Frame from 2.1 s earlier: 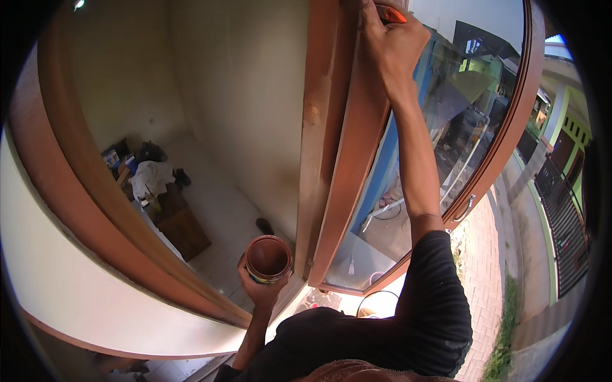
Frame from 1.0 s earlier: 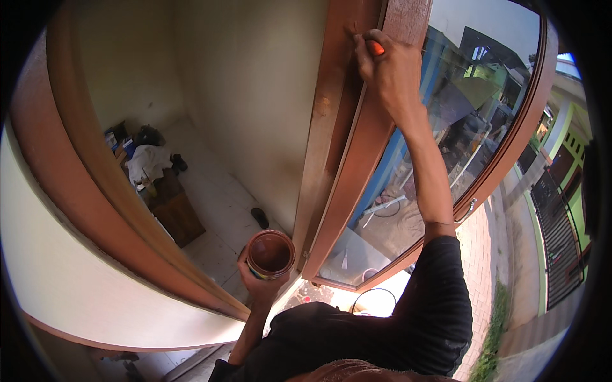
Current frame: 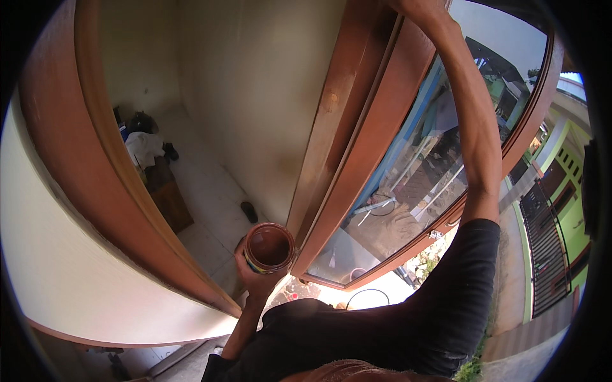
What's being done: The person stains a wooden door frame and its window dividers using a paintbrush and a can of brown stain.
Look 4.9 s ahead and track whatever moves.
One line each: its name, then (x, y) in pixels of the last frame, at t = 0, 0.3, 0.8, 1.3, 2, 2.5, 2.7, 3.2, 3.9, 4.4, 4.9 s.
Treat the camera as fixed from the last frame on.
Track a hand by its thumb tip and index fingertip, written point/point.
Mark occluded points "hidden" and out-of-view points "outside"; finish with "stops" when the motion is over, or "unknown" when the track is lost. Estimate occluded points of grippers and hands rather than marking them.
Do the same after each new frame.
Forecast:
can of brown stain: (269, 248) (265, 250) (265, 250) (261, 249) (261, 244) (254, 249) (255, 248) (259, 244) (263, 242) (264, 239) (265, 236)
orange-handled paintbrush: (353, 41) (348, 50) (345, 51) (342, 52) (324, 189) (285, 237) (286, 233) (295, 224) (300, 229) (306, 232) (384, 125)
left hand: (286, 261)/(249, 237) (283, 262)/(244, 240) (284, 262)/(244, 242) (281, 263)/(241, 240) (279, 259)/(242, 238) (273, 258)/(234, 242) (273, 257)/(235, 241) (281, 251)/(240, 233) (281, 250)/(245, 232) stops
right hand: outside (351, 60)/(348, 52) (368, 1)/outside (346, 60)/(351, 57) (317, 191)/(319, 188) (282, 239)/(282, 234) (281, 236)/(282, 230) (289, 228)/(291, 221) (297, 232)/(296, 225) (303, 239)/(302, 230) (387, 127)/(384, 121)

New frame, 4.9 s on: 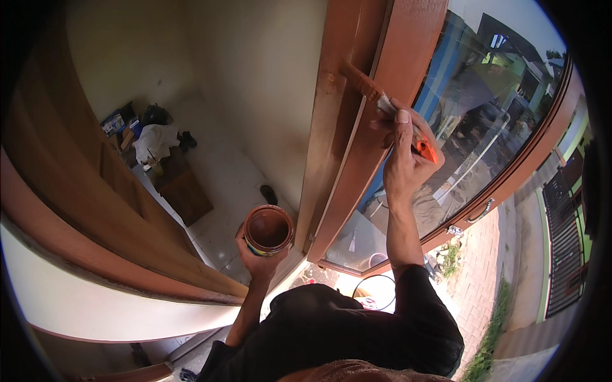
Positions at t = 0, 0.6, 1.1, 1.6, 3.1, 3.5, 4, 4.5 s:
orange-handled paintbrush: (390, 110) (379, 82) (359, 107) (355, 90) (329, 133) outside (328, 57) (310, 168)
right hand: (394, 113)/(390, 105) (382, 71)/(385, 66) (359, 103)/(362, 100) (350, 93)/(355, 86) (340, 136)/(334, 128) (360, 11)/outside (327, 71)/(336, 66) (300, 170)/(301, 162)

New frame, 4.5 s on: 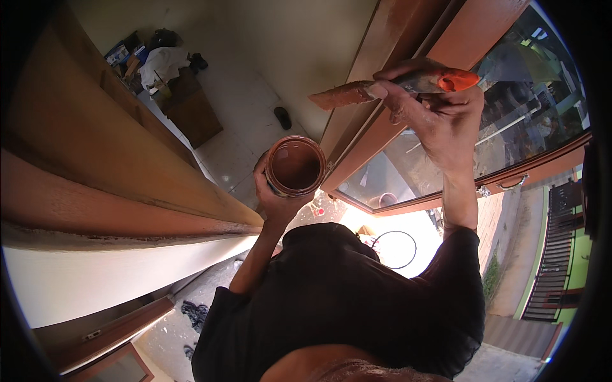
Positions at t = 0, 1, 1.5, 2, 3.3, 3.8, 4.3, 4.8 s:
can of brown stain: (295, 166) (296, 168) (290, 163) (289, 163) (306, 157) (310, 161) (303, 170) (302, 175)
orange-handled paintbrush: (392, 88) (327, 145) (324, 170) (346, 132) (384, 69) outside (371, 16) (345, 73)
left hand: (314, 185)/(270, 155) (319, 184)/(272, 153) (318, 180)/(274, 151) (312, 182)/(269, 151) (326, 176)/(286, 143) (326, 182)/(285, 150) (322, 188)/(282, 160) (322, 195)/(280, 163)
right hand: (380, 86)/(381, 77) (322, 154)/(328, 148) (319, 180)/(326, 173) (340, 138)/(346, 135) (374, 70)/(377, 68) outside (381, 30)/(380, 22) (355, 77)/(355, 74)

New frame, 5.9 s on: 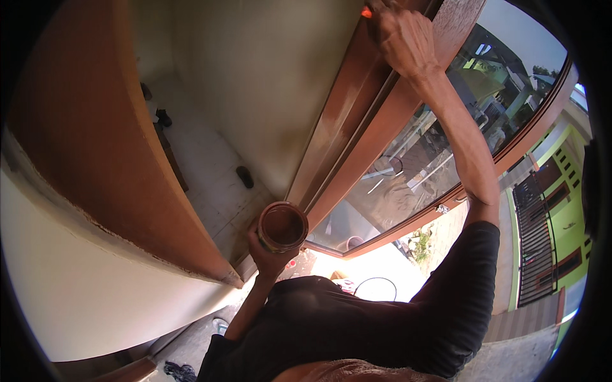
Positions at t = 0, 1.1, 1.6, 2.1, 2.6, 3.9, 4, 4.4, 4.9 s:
can of brown stain: (283, 227) (278, 225) (280, 221) (280, 220) (285, 215) (274, 212) (274, 211) (279, 217) (281, 224)
orange-handled paintbrush: (369, 11) (303, 208) (302, 203) (321, 192) (322, 202) (315, 207) (316, 206) (354, 135) (360, 101)
left hand: (301, 243)/(263, 217) (299, 238)/(259, 211) (300, 235)/(261, 207) (300, 231)/(262, 207) (304, 229)/(266, 203) (299, 231)/(257, 201) (299, 230)/(258, 201) (298, 233)/(259, 208) (299, 237)/(260, 214)
right hand: (371, 30)/(362, 18) (298, 212)/(307, 208) (300, 207)/(305, 203) (315, 198)/(319, 195) (315, 202)/(319, 201) (312, 215)/(315, 207) (312, 214)/(315, 206) (345, 136)/(347, 136) (357, 118)/(356, 103)

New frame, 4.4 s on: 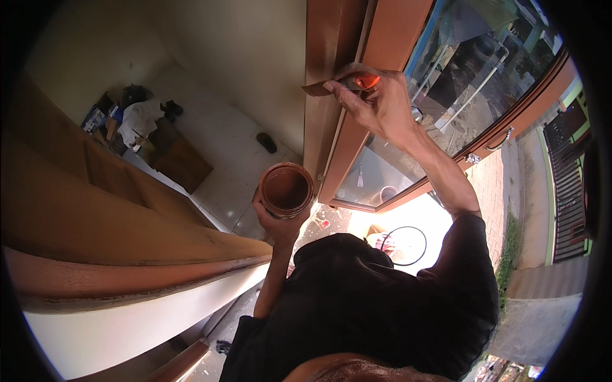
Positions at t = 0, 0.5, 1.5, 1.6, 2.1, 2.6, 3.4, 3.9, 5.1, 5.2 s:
can of brown stain: (286, 190) (289, 197) (289, 206) (288, 207) (285, 206) (286, 203) (285, 202) stops
orange-handled paintbrush: (342, 85) (342, 42) (323, 136) (324, 124) (344, 26) outside (336, 16) (316, 129) (307, 180) (304, 180)
left hand: (310, 203)/(263, 184) (311, 208)/(265, 191) (311, 218)/(266, 199) (310, 218)/(265, 199) (309, 218)/(263, 199) (309, 217)/(262, 197) (307, 217)/(261, 194) (310, 215)/(263, 195) (312, 208)/(261, 191) (313, 207)/(261, 190)
right hand: (331, 90)/(335, 88) (345, 63)/(336, 46) (327, 137)/(322, 130) (327, 127)/(322, 120) (353, 46)/(336, 25) outside (344, 31)/(337, 15) (327, 128)/(321, 120) (301, 187)/(302, 178) (298, 189)/(299, 180)

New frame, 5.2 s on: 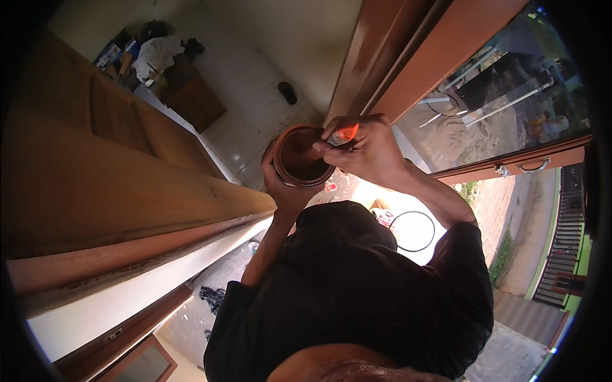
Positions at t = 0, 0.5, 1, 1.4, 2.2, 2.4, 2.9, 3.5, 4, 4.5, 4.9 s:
can of brown stain: (304, 156) (305, 156) (306, 154) (307, 152) (309, 150) (309, 151) (306, 143) (304, 146) (306, 164) (300, 171) (300, 176)
orange-handled paintbrush: (332, 141) (331, 138) (350, 146) (346, 152) (348, 154) (357, 130) (352, 145) (379, 68) (382, 20) (350, 66) (354, 67)
left hand: (331, 172)/(278, 142) (332, 171)/(280, 142) (330, 170)/(281, 141) (332, 170)/(286, 138) (331, 170)/(287, 138) (331, 171)/(286, 138) (329, 160)/(284, 131) (327, 164)/(281, 135) (325, 183)/(282, 151) (317, 189)/(276, 160) (319, 195)/(279, 164)
right hand: (323, 150)/(326, 140) (328, 141)/(335, 143) (337, 153)/(343, 141) (332, 158)/(338, 152) (334, 158)/(342, 153) (351, 129)/(356, 130) (339, 148)/(345, 142) (373, 69)/(377, 67) (379, 42)/(374, 18) (353, 78)/(348, 66) (355, 85)/(348, 70)

